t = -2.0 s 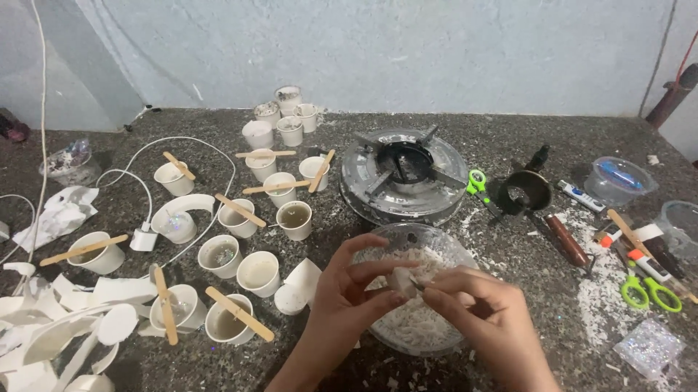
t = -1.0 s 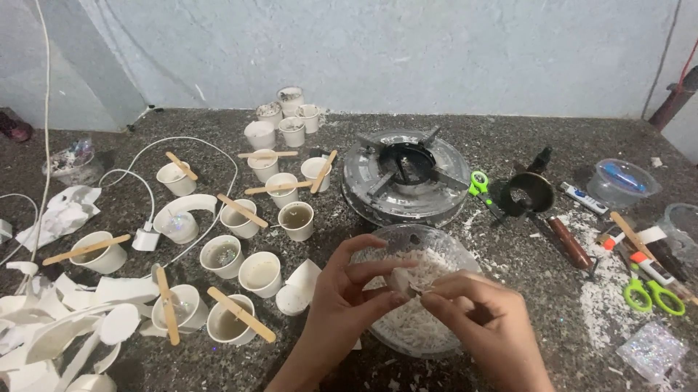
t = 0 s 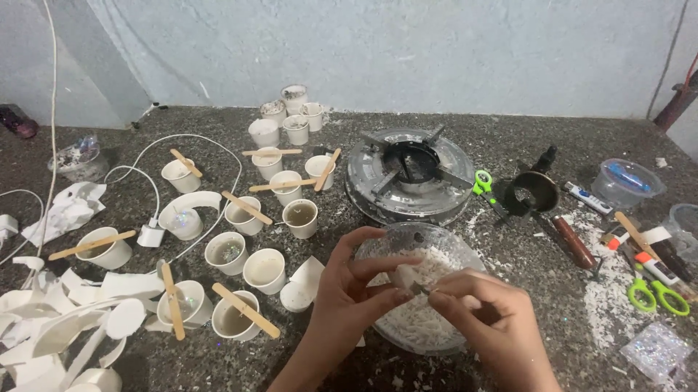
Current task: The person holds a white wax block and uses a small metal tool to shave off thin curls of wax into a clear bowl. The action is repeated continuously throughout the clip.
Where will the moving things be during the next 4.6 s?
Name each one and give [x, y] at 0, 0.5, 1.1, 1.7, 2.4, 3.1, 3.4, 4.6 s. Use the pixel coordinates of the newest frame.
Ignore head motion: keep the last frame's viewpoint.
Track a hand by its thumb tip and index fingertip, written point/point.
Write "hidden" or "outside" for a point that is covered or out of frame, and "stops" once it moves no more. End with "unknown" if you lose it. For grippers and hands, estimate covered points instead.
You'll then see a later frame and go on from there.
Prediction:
small metal blade tool: [422, 290] [422, 285] [422, 289] [423, 285] [436, 268] [418, 286] [418, 287] [424, 299]
left hand: [408, 290]/[388, 235] [409, 291]/[394, 243] [410, 290]/[388, 232] [414, 296]/[395, 243] [410, 290]/[387, 238] [407, 287]/[387, 247] [408, 290]/[384, 253] [416, 301]/[400, 254]
right hand: [430, 299]/[430, 307] [430, 296]/[431, 303] [431, 298]/[432, 308] [429, 297]/[428, 301] [450, 274]/[441, 302] [428, 298]/[433, 296] [428, 297]/[433, 296] [434, 310]/[429, 300]

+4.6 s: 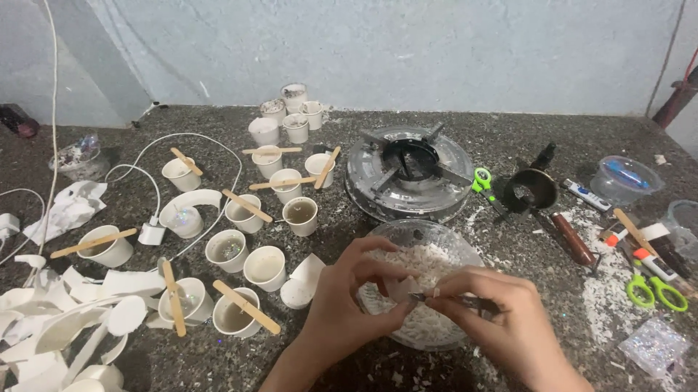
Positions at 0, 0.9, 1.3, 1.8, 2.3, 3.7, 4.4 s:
small white wax block: [401, 289] [405, 294] [403, 278] [400, 270] [396, 275] [407, 290] [402, 287]
small metal blade tool: [423, 296] [425, 296] [434, 282] [432, 273] [421, 283] [425, 284] [424, 289]
left hand: [415, 298]/[399, 252] [420, 311]/[403, 250] [413, 292]/[391, 232] [407, 282]/[405, 255] [416, 292]/[405, 254] [424, 308]/[408, 249] [419, 309]/[403, 239]
right hand: [433, 308]/[428, 298] [432, 304]/[431, 297] [447, 289]/[441, 287] [446, 287]/[439, 278] [434, 292]/[426, 289] [433, 292]/[431, 287] [432, 297]/[429, 294]

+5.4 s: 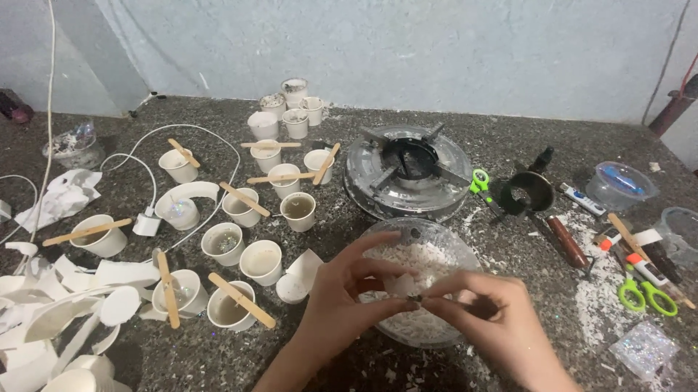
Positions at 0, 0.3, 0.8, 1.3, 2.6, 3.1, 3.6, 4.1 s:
small white wax block: [399, 286] [401, 289] [399, 288] [402, 291] [396, 281] [392, 276] [397, 274] [393, 270]
small metal blade tool: [417, 298] [419, 294] [419, 293] [415, 295] [430, 273] [419, 282] [416, 286] [411, 288]
left hand: [415, 306]/[401, 237] [413, 308]/[402, 243] [417, 310]/[400, 232] [415, 309]/[401, 238] [416, 301]/[396, 243] [409, 294]/[401, 261] [410, 296]/[404, 236] [400, 290]/[402, 248]
right hand: [426, 304]/[419, 303] [424, 299]/[424, 296] [428, 298]/[422, 298] [423, 300]/[421, 300] [449, 276]/[427, 280] [429, 296]/[420, 289] [428, 299]/[420, 291] [422, 301]/[418, 293]

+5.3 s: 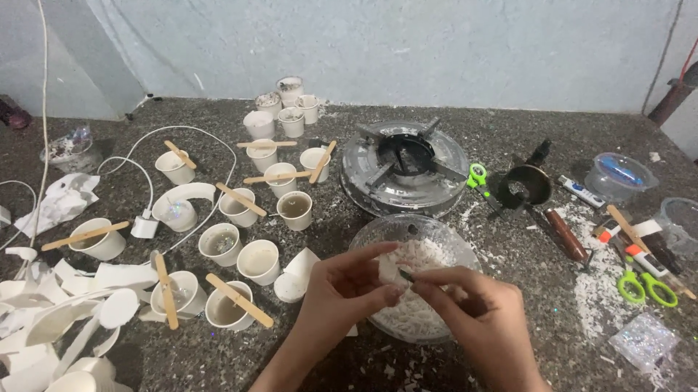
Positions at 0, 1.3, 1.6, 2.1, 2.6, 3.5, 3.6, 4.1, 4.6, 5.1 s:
small white wax block: [392, 271] [395, 270] [403, 274] [402, 285] [399, 280] [398, 275] [398, 273] [399, 285] [392, 276] [398, 272]
small metal blade tool: [407, 277] [411, 277] [418, 270] [427, 266] [424, 269] [407, 288] [409, 285] [438, 257] [405, 285] [425, 268]
left hand: [400, 291]/[400, 246] [403, 283]/[393, 266] [402, 290]/[397, 272] [406, 297]/[401, 280] [404, 297]/[397, 279] [397, 290]/[389, 276] [399, 292]/[389, 276] [405, 301]/[395, 285] [396, 291]/[386, 274] [392, 278]/[386, 252]
right hand: [418, 290]/[415, 282] [423, 287]/[417, 276] [429, 280]/[424, 274] [438, 277]/[433, 269] [436, 280]/[432, 272] [417, 295]/[412, 284] [416, 293]/[412, 283] [447, 273]/[444, 263] [417, 293]/[412, 286] [435, 279]/[425, 275]

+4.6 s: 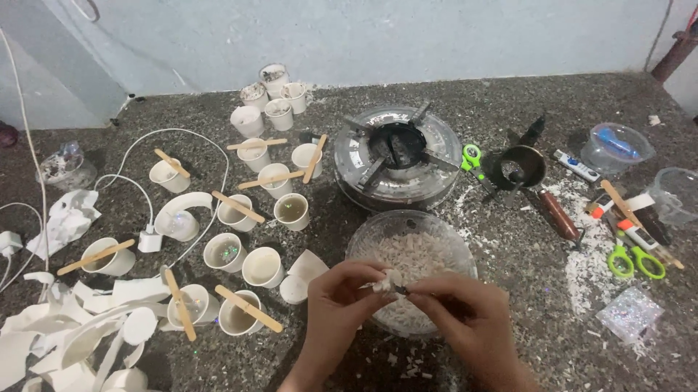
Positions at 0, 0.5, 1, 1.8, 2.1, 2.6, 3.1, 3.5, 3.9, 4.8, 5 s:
small metal blade tool: [401, 290] [419, 271] [411, 278] [416, 276] [411, 287] [410, 284] [408, 300] [410, 286] [407, 302] [409, 306] [406, 301]
left hand: [393, 295]/[382, 281] [389, 285]/[381, 259] [384, 279]/[384, 257] [390, 282]/[393, 257] [386, 283]/[388, 260] [390, 289]/[388, 268] [382, 284]/[381, 265] [391, 291]/[388, 270] [379, 282]/[378, 260] [382, 286]/[381, 267] [385, 289]/[382, 271]
right hand: [412, 297]/[408, 290] [430, 281]/[420, 277] [417, 288]/[412, 280] [424, 286]/[420, 275] [419, 295]/[412, 285] [420, 295]/[415, 284] [417, 307]/[410, 295] [422, 293]/[415, 282] [417, 309]/[412, 299] stops

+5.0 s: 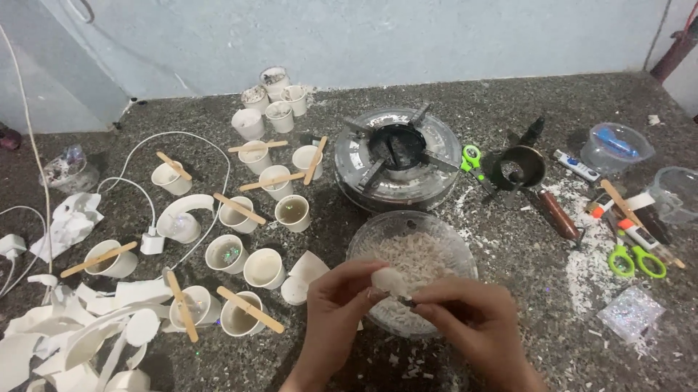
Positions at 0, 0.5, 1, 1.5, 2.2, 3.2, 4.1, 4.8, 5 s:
small white wax block: [388, 281] [412, 305] [390, 283] [394, 289] [392, 277] [390, 279] [397, 282] [391, 278] [391, 278]
small metal blade tool: [407, 301] [420, 279] [406, 304] [409, 296] [409, 287] [400, 292] [416, 280] [402, 291] [399, 292]
left hand: [386, 289]/[383, 271] [407, 310]/[408, 289] [386, 291]/[385, 272] [393, 299]/[392, 280] [377, 276]/[395, 261] [394, 291]/[394, 265] [393, 294]/[393, 275] stops
right hand: [417, 309]/[412, 297] [432, 288]/[428, 277] [421, 306]/[414, 299] [420, 301]/[414, 289] [416, 291]/[411, 283] [411, 300]/[408, 289] [428, 287]/[422, 282] [414, 302]/[413, 292] [411, 300]/[409, 291]

